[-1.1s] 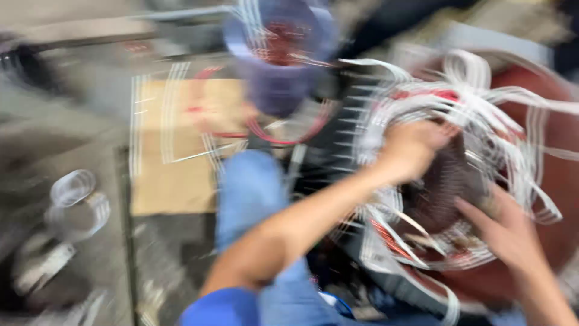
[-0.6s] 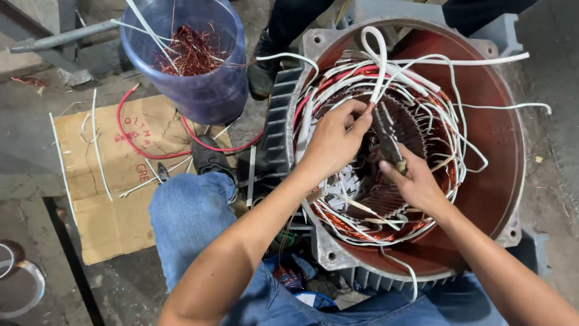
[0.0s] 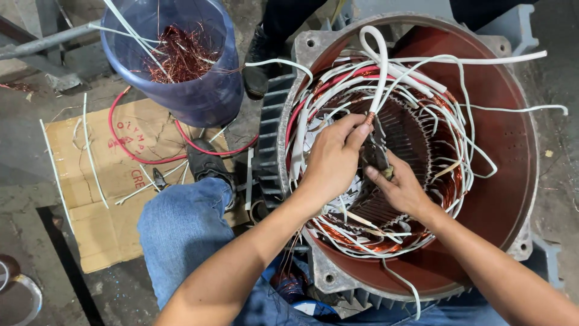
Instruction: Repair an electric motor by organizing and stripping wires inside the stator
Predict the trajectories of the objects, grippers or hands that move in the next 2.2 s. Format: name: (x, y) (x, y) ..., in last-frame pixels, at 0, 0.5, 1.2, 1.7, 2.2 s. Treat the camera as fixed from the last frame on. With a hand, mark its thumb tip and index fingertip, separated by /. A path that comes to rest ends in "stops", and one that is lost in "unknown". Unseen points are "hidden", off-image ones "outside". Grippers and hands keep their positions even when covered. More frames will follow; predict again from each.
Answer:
metal cutting snips: (378, 152) (378, 153) (416, 161) (404, 156) (411, 153)
right hand: (369, 169)/(365, 156) (368, 169)/(364, 161) (412, 185)/(401, 181) (403, 180)/(394, 176) (413, 179)/(412, 180)

